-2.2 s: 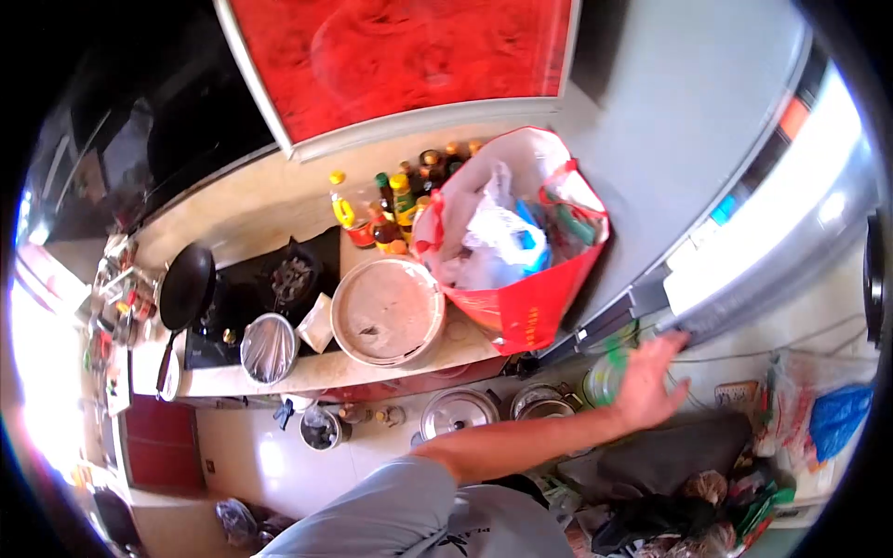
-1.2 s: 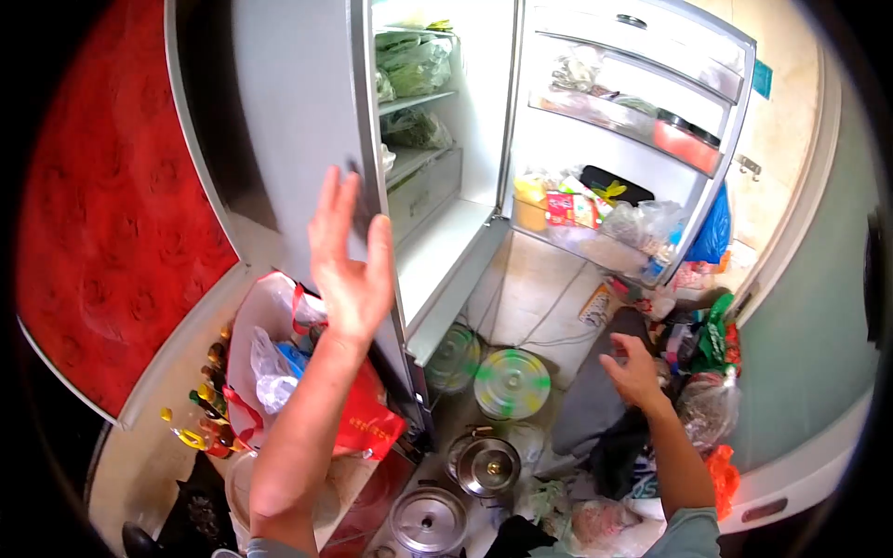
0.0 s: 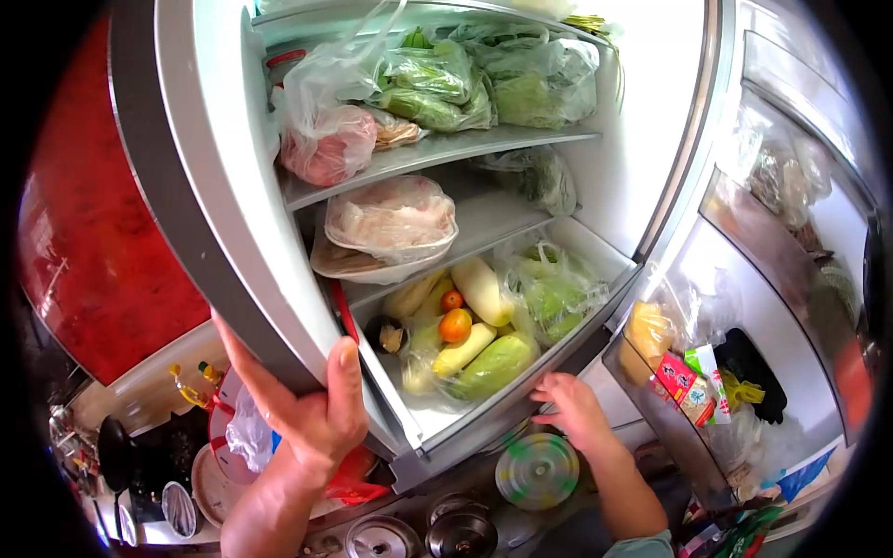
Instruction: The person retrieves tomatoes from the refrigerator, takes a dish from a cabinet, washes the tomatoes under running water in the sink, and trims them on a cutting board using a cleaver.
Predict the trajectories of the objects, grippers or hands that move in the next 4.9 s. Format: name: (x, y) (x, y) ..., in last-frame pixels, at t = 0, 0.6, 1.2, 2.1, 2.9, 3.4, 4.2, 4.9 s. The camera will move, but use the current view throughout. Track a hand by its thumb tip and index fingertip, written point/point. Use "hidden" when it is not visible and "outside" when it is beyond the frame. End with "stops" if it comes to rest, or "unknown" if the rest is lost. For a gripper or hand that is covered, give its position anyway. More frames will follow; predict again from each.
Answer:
plastic bag of pink meat: (328, 133) (328, 133) (328, 133) (328, 133) (328, 133) (290, 119) (409, 119) (295, 116)
plastic bag of dark greens: (537, 177) (537, 177) (519, 171) (556, 178) stops
left hand: (338, 347)/(213, 304) (348, 370)/(220, 315) (338, 360)/(216, 311) (346, 357)/(218, 311) (341, 350)/(220, 302) (347, 360)/(215, 300) (347, 356)/(210, 298) (344, 352)/(214, 305)
right hand: (550, 373)/(538, 380) (581, 250)/(578, 250) (522, 179)/(544, 160) (475, 190)/(502, 177) (478, 158)/(487, 164) (291, 119)/(301, 94) (514, 46)/(518, 49) (309, 81)/(347, 78)

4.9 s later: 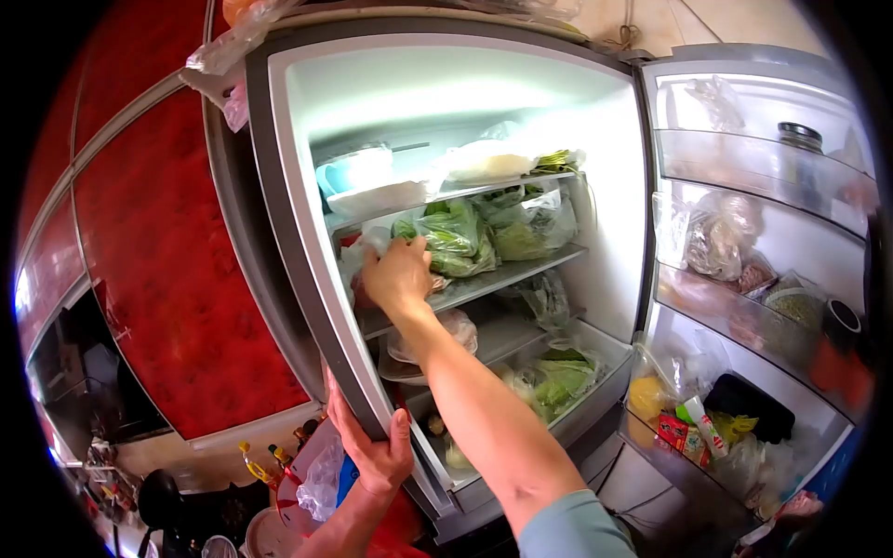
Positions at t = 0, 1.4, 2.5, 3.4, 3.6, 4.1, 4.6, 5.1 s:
plastic bag of pink meat: (363, 276) (382, 299) stops
stacked plastic-wrapped dishes of food: (440, 342) (427, 347) (482, 323) (425, 355) stops
plastic bag of dark greens: (544, 300) (544, 300) (544, 300) (506, 295) (532, 286) stops
right hand: (369, 257)/(392, 250) (461, 342)/(464, 341) (519, 316)/(515, 312) (496, 301)/(523, 281) (540, 291)/(553, 271) (536, 288)/(557, 271) (516, 411)/(521, 374) (489, 427)/(485, 408)

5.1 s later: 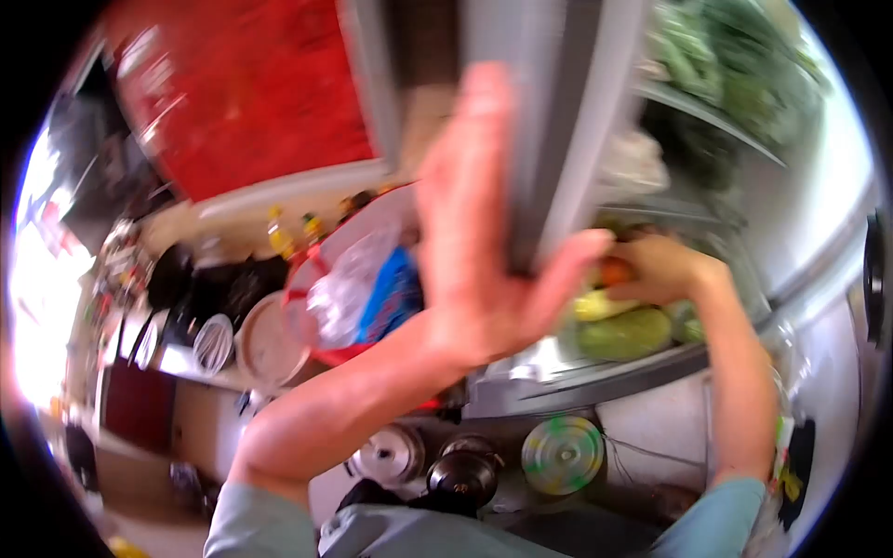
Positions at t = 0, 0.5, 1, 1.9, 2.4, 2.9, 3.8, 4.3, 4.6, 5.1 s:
clear crisper drawer: (642, 314) (642, 314) (642, 314) (642, 314) (642, 314) (642, 314) (656, 349) (657, 291) (662, 269) (662, 269)
thin translucent tomato bag: (346, 290) (346, 290) (339, 249) (351, 269) (327, 267) (236, 251) (295, 474) (301, 469) (285, 481) (311, 487)
left hand: (574, 239)/(462, 99) (561, 275)/(455, 107) (315, 233)/(322, 223) (305, 308)/(299, 287) (287, 242)/(293, 240) (175, 217)/(178, 207) (280, 443)/(296, 448) (274, 444)/(292, 442) (271, 473)/(279, 469) (294, 467)/(308, 468)
right hand: (616, 300)/(614, 269) (612, 272)/(605, 240) (326, 448)/(332, 417) (375, 301)/(375, 293) (358, 288)/(369, 276) (263, 328)/(295, 275) (673, 353)/(708, 354) (646, 267)/(683, 263) (642, 267)/(680, 250) unknown

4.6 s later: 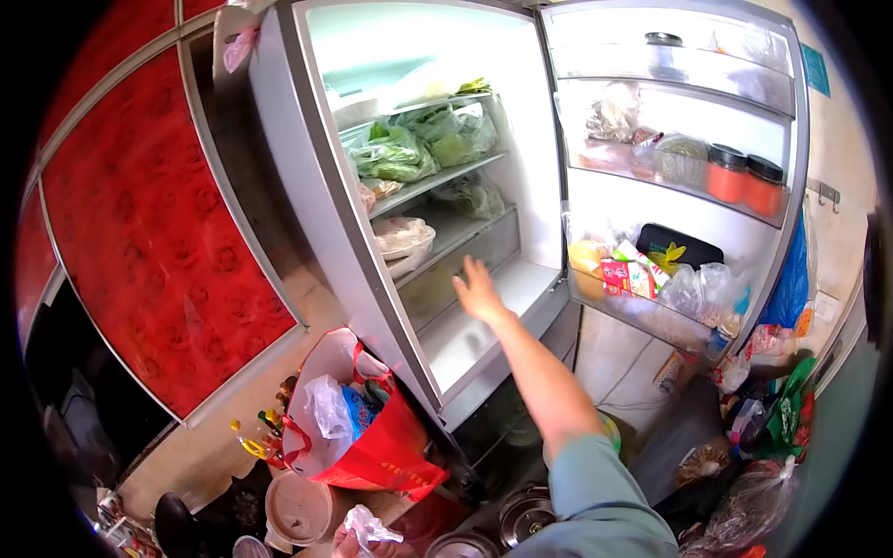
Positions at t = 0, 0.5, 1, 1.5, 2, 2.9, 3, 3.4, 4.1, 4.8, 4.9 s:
refrigerator door: (677, 179) (688, 172) (674, 178) (521, 292) hidden hidden hidden hidden hidden hidden hidden
thin translucent tomato bag: (371, 531) (392, 529) (401, 552) outside outside hidden hidden hidden hidden hidden hidden
left hand: (357, 526)/(361, 526) (369, 517)/(379, 517) (382, 542)/(397, 534) outside outside unknown
right hand: (459, 277)/(473, 253) (808, 203)/(801, 202) (811, 259)/(811, 255) (409, 273)/(432, 219) outside unknown

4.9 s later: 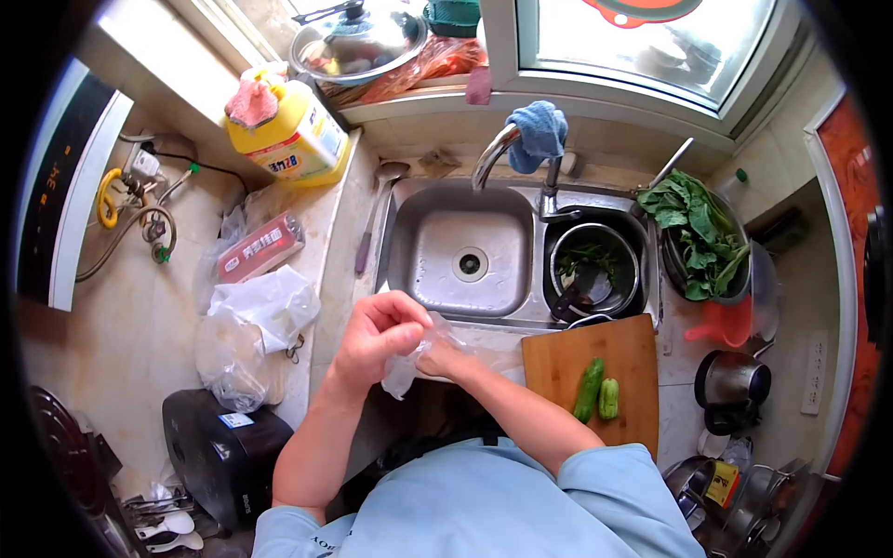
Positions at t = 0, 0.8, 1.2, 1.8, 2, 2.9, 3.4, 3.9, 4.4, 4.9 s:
thin translucent tomato bag: (419, 356) (462, 320) (459, 320) (501, 302) (534, 298) (631, 262) (621, 252) (634, 258) (607, 232) (585, 226)
bunch of small red tomatoes: hidden hidden hidden hidden hidden (582, 265) (592, 254) (601, 244) (602, 254) (602, 262)
left hand: (414, 330)/(422, 322) (463, 201)/(471, 211) unknown
right hand: (402, 343)/(402, 338) (435, 352)/(430, 339) (450, 335)/(451, 309) (471, 323)/(471, 307) (466, 294)/(461, 282) (618, 246)/(605, 233) (603, 232)/(605, 220) (629, 224)/(621, 217) (616, 261)/(611, 258) (636, 224)/(647, 219)

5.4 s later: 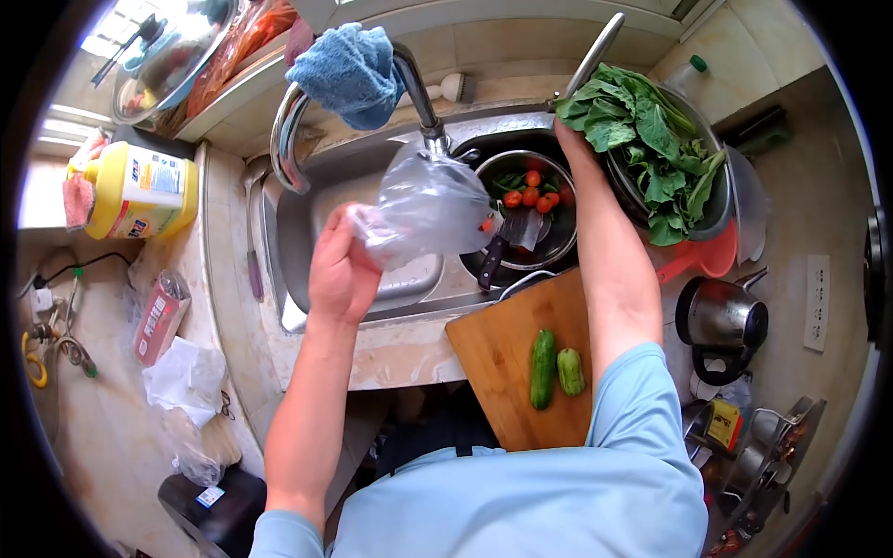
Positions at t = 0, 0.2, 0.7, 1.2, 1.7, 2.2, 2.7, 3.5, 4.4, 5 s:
thin translucent tomato bag: (423, 209) (393, 224) (307, 268) (440, 339) outside outside outside outside hidden hidden
left hand: (346, 216)/(360, 207) (304, 236)/(317, 225) (206, 328)/(213, 313) (351, 329)/(367, 321) (523, 550)/(509, 550) outside outside outside (474, 530)/(474, 527) (548, 480)/(552, 479)
right hand: (555, 97)/(569, 95) (557, 94)/(564, 95) (560, 139)/(565, 146) (426, 414)/(417, 399) outside outside outside outside outside outside

